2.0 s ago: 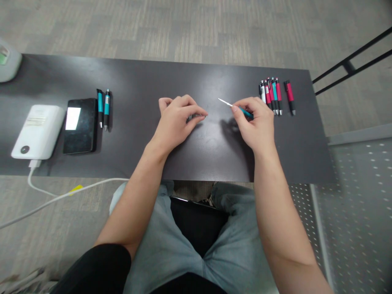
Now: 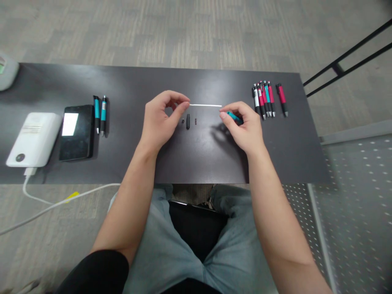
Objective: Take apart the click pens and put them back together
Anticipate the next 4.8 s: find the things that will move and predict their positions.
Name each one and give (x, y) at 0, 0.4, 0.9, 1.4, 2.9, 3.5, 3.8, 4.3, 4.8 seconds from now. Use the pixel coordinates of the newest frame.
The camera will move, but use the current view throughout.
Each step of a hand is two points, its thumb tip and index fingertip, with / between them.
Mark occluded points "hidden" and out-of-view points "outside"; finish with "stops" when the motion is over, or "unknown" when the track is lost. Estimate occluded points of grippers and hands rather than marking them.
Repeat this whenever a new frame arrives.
teal pen barrel: (234, 117) (227, 121) (216, 128) (211, 128) (215, 115) stops
white ink refill: (205, 105) (205, 113) (204, 118) stops
left hand: (185, 102)/(186, 104) (195, 116)/(199, 113) (196, 119)/(198, 115) (213, 131)/(210, 122) (213, 125)/(208, 125) stops
right hand: (218, 114)/(219, 115) (212, 120)/(211, 115) (208, 129)/(197, 123) (202, 130)/(207, 91) (216, 113)/(221, 108) (217, 112)/(220, 108) (217, 118)/(226, 105) (220, 114)/(230, 103) (217, 117)/(226, 105)

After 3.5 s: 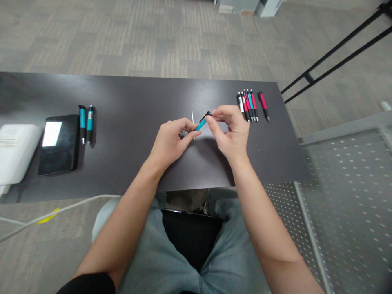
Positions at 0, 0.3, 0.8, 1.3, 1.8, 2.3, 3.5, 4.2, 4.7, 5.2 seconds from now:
teal pen barrel: (203, 123) (204, 122) (204, 122) (204, 122) (205, 121) (191, 117) (203, 130) (207, 127) stops
left hand: (203, 132)/(196, 133) (204, 131)/(197, 133) (205, 130)/(197, 131) (204, 130)/(198, 131) (204, 128)/(197, 127) (193, 120)/(188, 114) (213, 139)/(204, 129) (184, 127)/(177, 117) (174, 126)/(171, 122) (176, 132)/(173, 126)
right hand: (205, 119)/(208, 115) (204, 125)/(213, 112) (207, 121)/(216, 110) (205, 124)/(213, 113) (209, 121)/(222, 106) (197, 126)/(201, 120) (189, 130)/(197, 122) (198, 122)/(207, 109) (197, 123)/(202, 116) (208, 121)/(213, 121)

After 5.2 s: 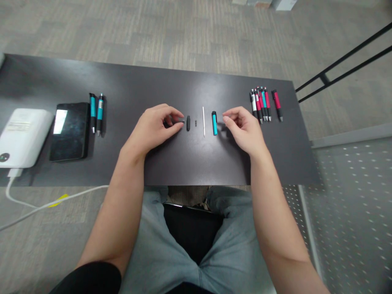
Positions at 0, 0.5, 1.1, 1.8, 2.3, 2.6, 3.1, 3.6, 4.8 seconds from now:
teal pen barrel: (214, 123) (215, 123) (218, 122) (222, 130) (227, 121) (236, 113) (232, 116) (231, 117) (210, 127)
white ink refill: (204, 122) (204, 122) (204, 122) (208, 131) (216, 132) (211, 113) (206, 112) (206, 114) hidden
left hand: (185, 126)/(183, 120) (192, 132)/(188, 115) (208, 133)/(199, 130) (196, 127)/(197, 131) (200, 131)/(200, 135) (190, 116)/(194, 121) (184, 110)/(186, 112) (185, 111)/(187, 114) (212, 118)/(204, 123)
right hand: (220, 117)/(224, 118) (212, 123)/(216, 115) (217, 125)/(211, 116) (219, 133)/(219, 131) (222, 123)/(224, 122) (231, 114)/(233, 114) (227, 118)/(229, 116) (227, 120)/(228, 117) (205, 131)/(204, 128)

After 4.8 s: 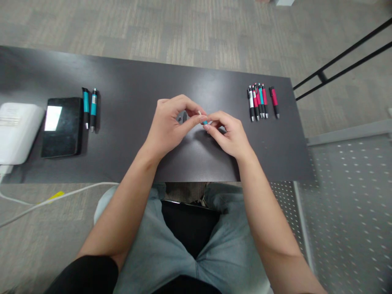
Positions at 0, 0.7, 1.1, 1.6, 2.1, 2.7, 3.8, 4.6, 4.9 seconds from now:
teal pen barrel: (207, 123) (215, 114) (214, 115) (206, 120) stops
white ink refill: hidden (217, 98) (214, 101) (200, 109) (199, 111) (201, 110) (203, 109) (200, 112) (199, 113)
black pen grip section: (184, 118) (184, 118) (184, 118) (184, 118) (184, 118) (184, 118) (185, 92) (181, 96) (187, 103)
small metal spring: hidden hidden hidden (193, 100) (196, 104) (199, 106) (200, 105) (197, 109) (196, 110)
left hand: (208, 114)/(200, 120) (195, 122)/(193, 120) (191, 121)/(194, 121) (195, 94)/(185, 95) (199, 99)/(189, 100) (202, 105)/(193, 99) (184, 96)/(177, 95) (178, 89)/(175, 91) (185, 96)/(180, 96)
right hand: (201, 127)/(200, 125) (210, 120)/(209, 114) (209, 120)/(208, 115) (202, 125)/(203, 123) stops

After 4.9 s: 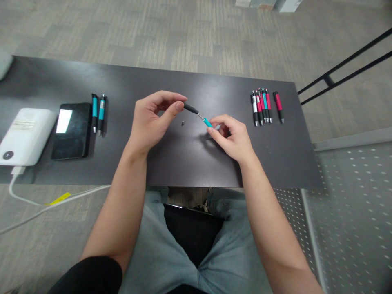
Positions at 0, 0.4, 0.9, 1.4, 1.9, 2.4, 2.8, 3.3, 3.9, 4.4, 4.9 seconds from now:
black pen grip section: (190, 109) (191, 113) (198, 114) (199, 117) (200, 119) (200, 120) (201, 120) (201, 121) (202, 122) (201, 120) (200, 118)
silver pen tip cone: (183, 124) (183, 124) (183, 124) hidden hidden hidden hidden hidden hidden hidden (189, 114)
left hand: (188, 102)/(184, 102) (192, 107)/(188, 107) (199, 111)/(192, 111) (199, 115)/(194, 115) (201, 118)/(195, 118) (200, 118)/(195, 118) (202, 119)/(196, 119) (201, 119)/(197, 119) (203, 125)/(197, 119) (183, 126)/(183, 125) (199, 116)/(185, 114)
right hand: (204, 129)/(206, 128) (207, 126)/(208, 126) (208, 125)/(206, 126) (208, 127)/(210, 122) (211, 123)/(209, 130) (205, 129)/(208, 128) (209, 124)/(208, 131) (206, 126)/(207, 131) stops

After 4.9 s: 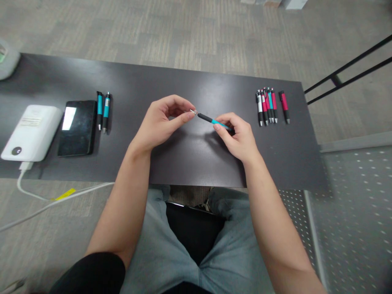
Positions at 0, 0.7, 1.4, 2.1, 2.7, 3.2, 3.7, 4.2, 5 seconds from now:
teal pen barrel: (220, 124) (221, 125) (221, 127) (221, 128) (222, 127) (222, 127) (221, 125) (218, 125) (225, 117)
left hand: (204, 115)/(190, 113) (207, 119)/(193, 118) (209, 119)/(195, 119) (210, 115)/(195, 119) (212, 118)/(198, 118) (208, 114)/(195, 119) (210, 116)/(198, 118) (210, 113)/(194, 125) (204, 120)/(195, 123)
right hand: (211, 126)/(213, 127) (211, 126)/(212, 127) (210, 128)/(211, 128) (208, 127)/(208, 127) (210, 127)/(210, 125) (209, 127)/(209, 125) (210, 126)/(209, 127) (210, 126)/(209, 128) (225, 116)/(230, 109)

